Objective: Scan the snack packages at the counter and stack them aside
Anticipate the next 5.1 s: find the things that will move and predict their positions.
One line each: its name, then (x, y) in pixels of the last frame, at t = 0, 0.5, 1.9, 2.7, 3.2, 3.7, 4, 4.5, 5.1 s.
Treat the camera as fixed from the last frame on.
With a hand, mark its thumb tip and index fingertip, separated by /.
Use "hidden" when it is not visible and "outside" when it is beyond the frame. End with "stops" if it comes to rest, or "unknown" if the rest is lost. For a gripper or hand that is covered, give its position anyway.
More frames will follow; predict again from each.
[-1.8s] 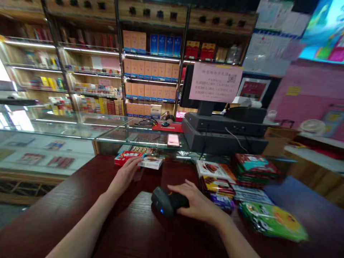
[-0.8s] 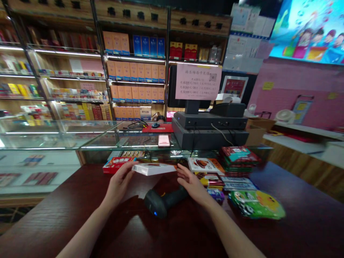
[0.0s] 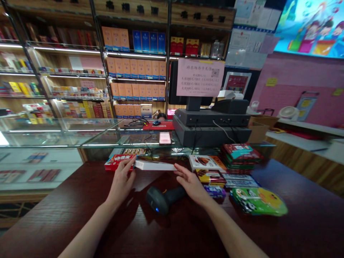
white and orange Dove chocolate box: (155, 166) (156, 164) (147, 152) (124, 151) (120, 157) (121, 158) (120, 158) (123, 158) (120, 158)
left hand: (134, 169)/(137, 157) (138, 168)/(136, 157) (126, 164)/(127, 155) (103, 162)/(105, 154) (98, 165)/(102, 158) (100, 166)/(103, 159) stops
right hand: (176, 178)/(173, 164) (177, 178)/(174, 162) (164, 174)/(166, 153) (134, 166)/(138, 152) (127, 172)/(133, 159) (126, 173)/(133, 160) (126, 175)/(132, 161) unknown

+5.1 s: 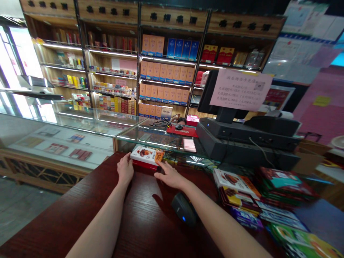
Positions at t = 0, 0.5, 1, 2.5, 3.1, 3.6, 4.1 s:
white and orange Dove chocolate box: (236, 183) (236, 183) (236, 183) (238, 182) (228, 180) (226, 180) (219, 178)
left hand: (130, 160)/(131, 154) (130, 160)/(129, 153) (132, 157)/(131, 151) (191, 166)/(195, 164) (211, 181)/(209, 175) (209, 180)/(202, 169) unknown
right hand: (154, 175)/(157, 162) (157, 174)/(159, 160) (177, 177)/(176, 164) (226, 189)/(225, 177) (220, 191)/(217, 176) (216, 192)/(213, 176) (214, 192)/(209, 175)

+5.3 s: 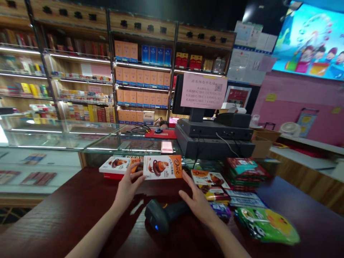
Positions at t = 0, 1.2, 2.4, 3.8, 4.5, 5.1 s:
white and orange Dove chocolate box: (163, 167) (162, 169) (152, 174) stops
black handheld barcode scanner: (165, 214) (165, 214) (165, 214) (165, 214) (163, 216) (171, 200)
left hand: (145, 176)/(139, 164) (142, 176)/(144, 170) (140, 178)/(143, 173) (144, 180)/(146, 174) (141, 180)/(143, 173) (141, 179)/(143, 171)
right hand: (181, 190)/(183, 171) (179, 190)/(181, 172) (179, 188)/(175, 178) (170, 201)/(167, 180) (173, 222)/(162, 201) (180, 207)/(171, 183)

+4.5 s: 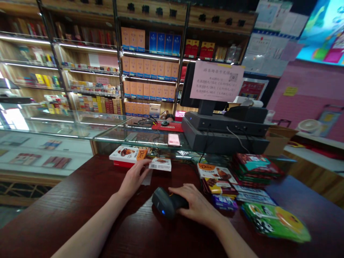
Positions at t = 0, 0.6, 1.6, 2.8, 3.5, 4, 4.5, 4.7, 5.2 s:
white and orange Dove chocolate box: (160, 164) (159, 163) (159, 163) (159, 163) (160, 165) (169, 168) (168, 166) stops
black handheld barcode scanner: (169, 203) (178, 189) (180, 190) (166, 206) stops
left hand: (149, 169)/(151, 162) (148, 168)/(150, 161) (148, 167)/(146, 154) (148, 168)/(154, 160) (146, 167)/(152, 161) (148, 166)/(153, 161) (146, 165)/(151, 159) (145, 163)/(148, 156) (145, 163)/(147, 154)
right hand: (179, 209)/(168, 189) (186, 196)/(179, 174) (188, 199)/(180, 175) (176, 213)/(164, 190) (182, 187)/(180, 171) (188, 176)/(190, 164) (191, 174)/(189, 164) (190, 175)/(187, 165) (187, 178)/(185, 165)

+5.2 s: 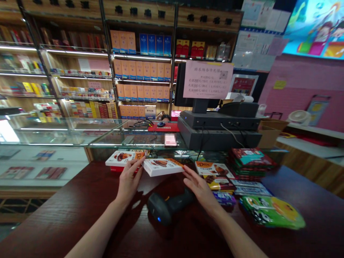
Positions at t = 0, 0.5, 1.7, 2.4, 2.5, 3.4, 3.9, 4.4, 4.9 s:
white and orange Dove chocolate box: (163, 166) (164, 165) (164, 160) (146, 154) (141, 154) (123, 157) stops
left hand: (142, 167)/(144, 157) (147, 170)/(145, 156) (143, 166)/(146, 158) (125, 160)/(128, 156) (120, 160)/(123, 156) (104, 164)/(106, 157) stops
right hand: (185, 178)/(183, 166) (184, 178)/(184, 165) (185, 177)/(184, 163) (162, 172)/(163, 157) (156, 172)/(158, 158) (134, 173)/(136, 161) (132, 175)/(135, 162) (130, 174)/(133, 161) (130, 177)/(134, 161)

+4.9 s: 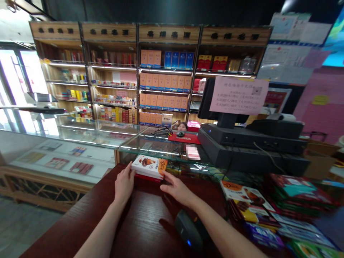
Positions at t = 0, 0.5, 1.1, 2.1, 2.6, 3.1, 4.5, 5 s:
left hand: (133, 171)/(131, 163) (133, 171)/(131, 163) (132, 173)/(130, 162) (132, 174)/(130, 162) (132, 171)/(132, 159) (146, 175)/(149, 164) (170, 188)/(179, 186) (205, 183)/(213, 182)
right hand: (159, 187)/(160, 170) (160, 186)/(161, 169) (160, 187)/(161, 169) (161, 187)/(162, 169) (168, 187)/(168, 171) (184, 191)/(182, 176) (236, 196)/(230, 186) (240, 196)/(235, 189)

